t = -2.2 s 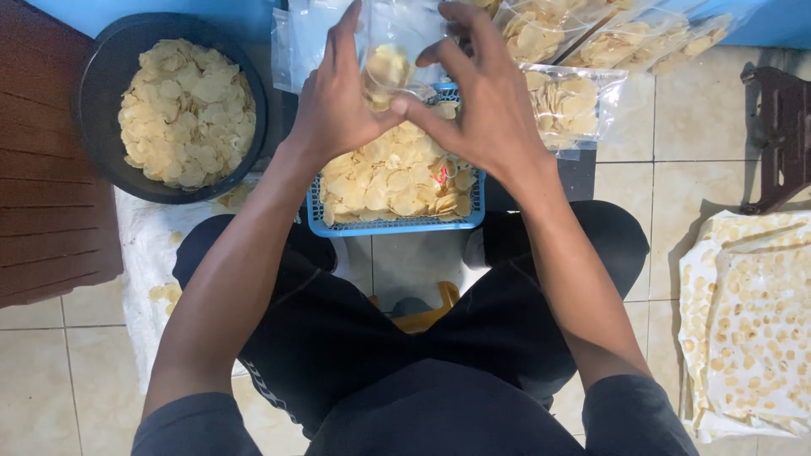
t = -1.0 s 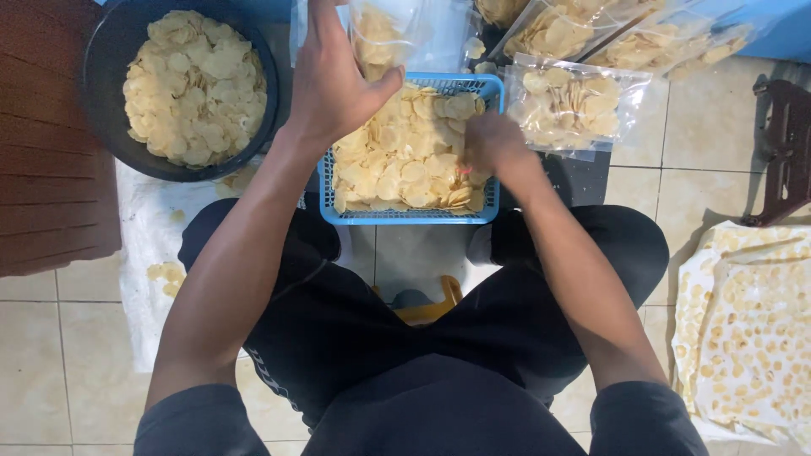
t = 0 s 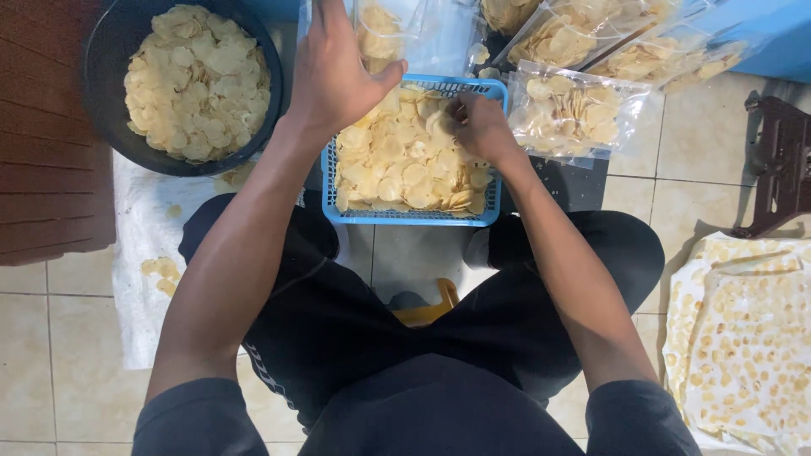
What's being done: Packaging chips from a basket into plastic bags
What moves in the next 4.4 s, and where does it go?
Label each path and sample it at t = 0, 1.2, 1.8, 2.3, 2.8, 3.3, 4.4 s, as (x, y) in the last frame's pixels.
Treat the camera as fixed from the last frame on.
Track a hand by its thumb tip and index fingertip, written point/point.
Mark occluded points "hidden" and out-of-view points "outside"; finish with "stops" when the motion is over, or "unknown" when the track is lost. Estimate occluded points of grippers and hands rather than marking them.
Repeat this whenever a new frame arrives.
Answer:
clear plastic bag of chips: (383, 34) (392, 39) (401, 39) (433, 63) (429, 58) (397, 32) (403, 36)
small stack of chips: hidden (455, 127) (455, 134) (501, 25) hidden hidden hidden
left hand: (405, 58)/outside (412, 64)/outside (417, 72)/outside (431, 99)/(415, 3) (432, 98)/(406, 1) (417, 58)/outside (421, 60)/(384, 4)
right hand: (459, 124)/(450, 116) (456, 140)/(455, 117) (450, 141)/(455, 136) (505, 24)/(513, 44) (548, 17)/(513, 37) (442, 129)/(442, 124) (452, 164)/(458, 163)

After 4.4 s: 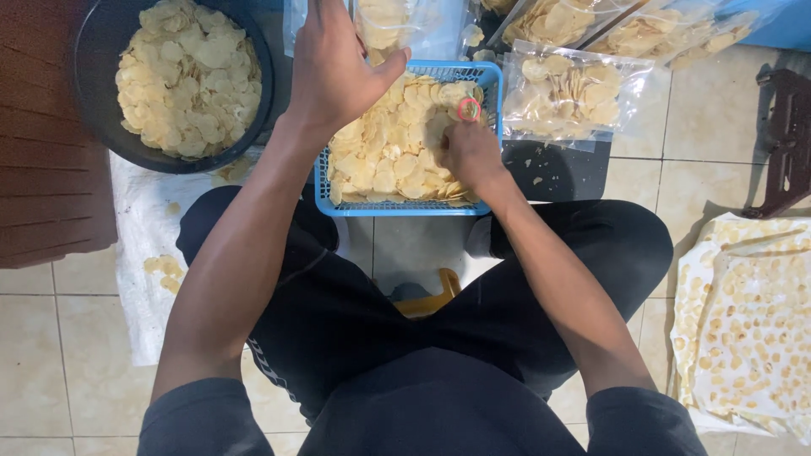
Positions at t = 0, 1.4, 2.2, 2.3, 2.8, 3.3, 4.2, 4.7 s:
clear plastic bag of chips: (384, 23) (425, 58) (388, 25) (386, 29) (384, 31) (388, 31) (388, 32) (397, 34)
left hand: (405, 47)/outside (427, 96)/outside (410, 44)/(359, 16) (406, 42)/outside (399, 44)/(356, 8) (401, 51)/(352, 3) (399, 51)/(352, 4) (406, 61)/(364, 18)
right hand: (446, 153)/(453, 152) (470, 28)/(497, 21) (468, 116)/(457, 119) (439, 151)/(440, 154) (437, 137)/(436, 131) (463, 116)/(453, 120) (459, 129)/(451, 127) (450, 151)/(453, 154)

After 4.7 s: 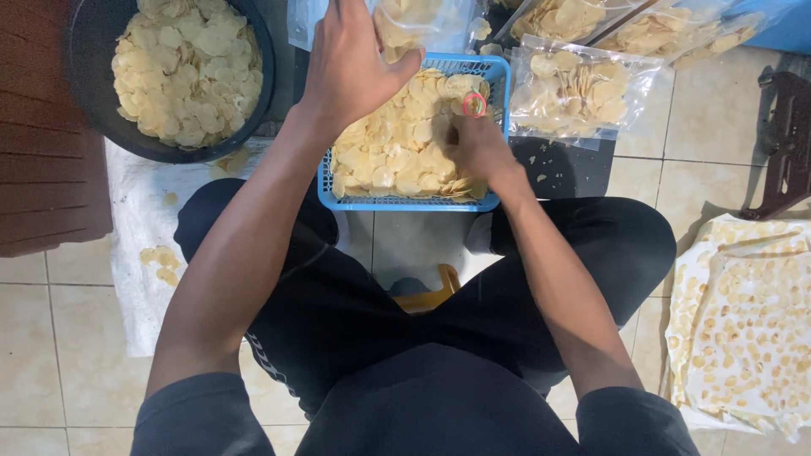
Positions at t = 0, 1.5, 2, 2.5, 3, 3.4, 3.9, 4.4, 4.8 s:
clear plastic bag of chips: (407, 24) (393, 25) (397, 28) (409, 32) (412, 32) (411, 32) (410, 26) (415, 25) (423, 17)
small stack of chips: hidden hidden hidden hidden hidden (441, 126) (448, 106) (512, 22) outside
left hand: (415, 52)/(374, 6) (410, 35)/outside (407, 49)/(369, 6) (415, 56)/(381, 4) (416, 60)/(380, 15) (415, 62)/(377, 13) (416, 58)/outside (420, 62)/outside (426, 71)/outside
right hand: (455, 146)/(457, 149) (464, 118)/(464, 119) (441, 134)/(447, 136) (442, 150)/(443, 150) (436, 164)/(435, 149) (451, 130)/(454, 127) (453, 105)/(465, 106) (519, 43)/(529, 49) outside

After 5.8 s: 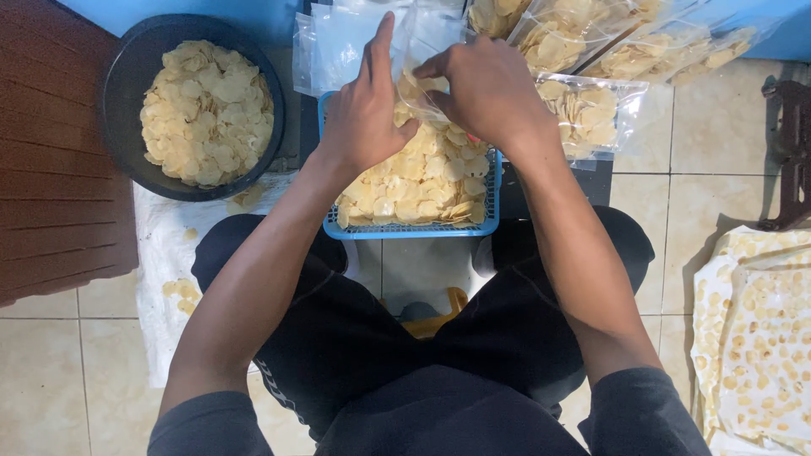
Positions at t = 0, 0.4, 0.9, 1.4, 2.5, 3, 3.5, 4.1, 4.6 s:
clear plastic bag of chips: (416, 79) (419, 89) (380, 67) (331, 59) (371, 71) (380, 69) (383, 73) stops
left hand: (422, 116)/(390, 24) (444, 136)/(392, 27) (402, 94)/(350, 20) (351, 67)/(308, 72) (388, 107)/(346, 15) (394, 102)/(372, 18) (390, 107)/(369, 31) (392, 108)/(370, 35) (390, 113)/(372, 46)
right hand: (427, 94)/(415, 72) (423, 91)/(420, 85) (444, 63)/(435, 40) (382, 184)/(339, 158) (482, 146)/(463, 131) (443, 148)/(433, 134) (463, 187)/(460, 167) (450, 179)/(447, 158) (462, 157)/(468, 167)

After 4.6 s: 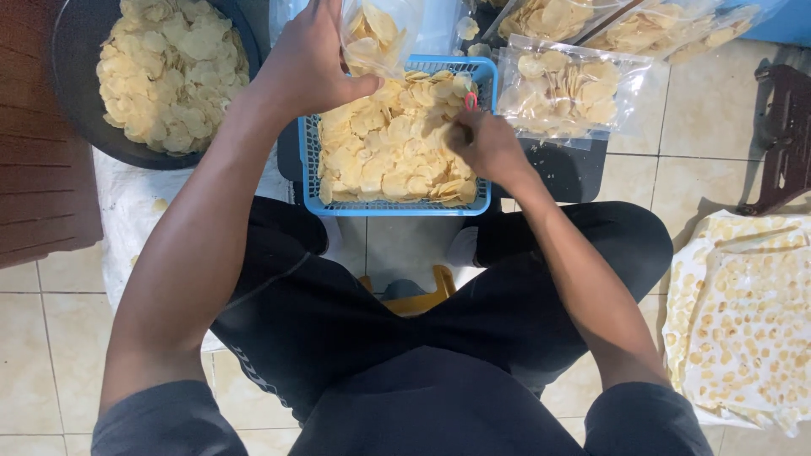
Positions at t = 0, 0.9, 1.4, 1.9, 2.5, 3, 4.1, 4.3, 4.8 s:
clear plastic bag of chips: (376, 39) (392, 62) (382, 26) (394, 40) (396, 40) (400, 43) (417, 69) (409, 68) (421, 69)
left hand: (380, 81)/(361, 1) (396, 98)/outside (397, 58)/outside (404, 82)/outside (408, 82)/outside (407, 86)/outside (424, 104)/outside (419, 103)/outside (428, 110)/(417, 1)
right hand: (455, 134)/(461, 144) (411, 21)/(418, 32) (494, 59)/(486, 58) (431, 128)/(428, 115) (466, 113)/(464, 106) (450, 124)/(453, 129) (424, 48)/(446, 43) (425, 58)/(432, 63) (439, 88)/(456, 110)

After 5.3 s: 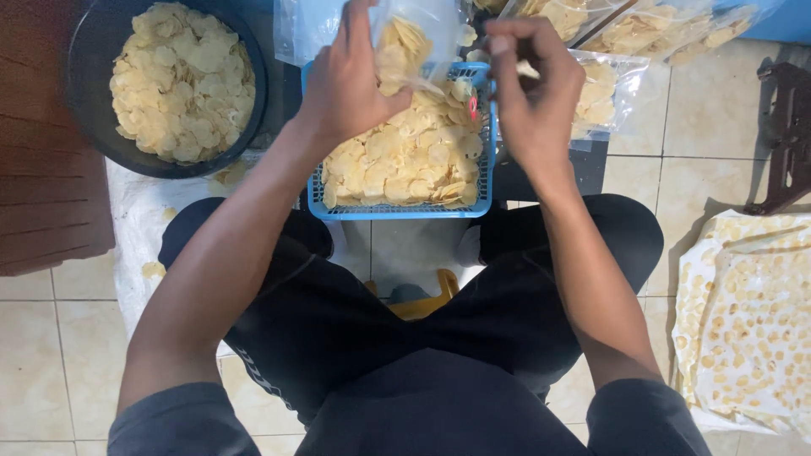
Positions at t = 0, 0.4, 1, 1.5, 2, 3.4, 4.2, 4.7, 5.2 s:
clear plastic bag of chips: (408, 51) (386, 37) (386, 40) (391, 40) (393, 40) (398, 42) (409, 69) (413, 72) (414, 76)
small stack of chips: hidden hidden hidden (441, 114) (440, 116) (453, 86) (413, 57) hidden hidden
left hand: (413, 86)/outside (399, 67)/outside (399, 74)/outside (402, 74)/outside (405, 74)/outside (408, 78)/outside (421, 99)/outside (426, 105)/(403, 1) (427, 102)/(400, 2)
right hand: (500, 38)/(488, 32) (444, 116)/(438, 85) (452, 112)/(457, 117) (437, 117)/(443, 114) (461, 105)/(453, 94) (460, 81)/(458, 83) (417, 56)/(440, 51) (435, 75)/(443, 87) (430, 72)/(433, 96)

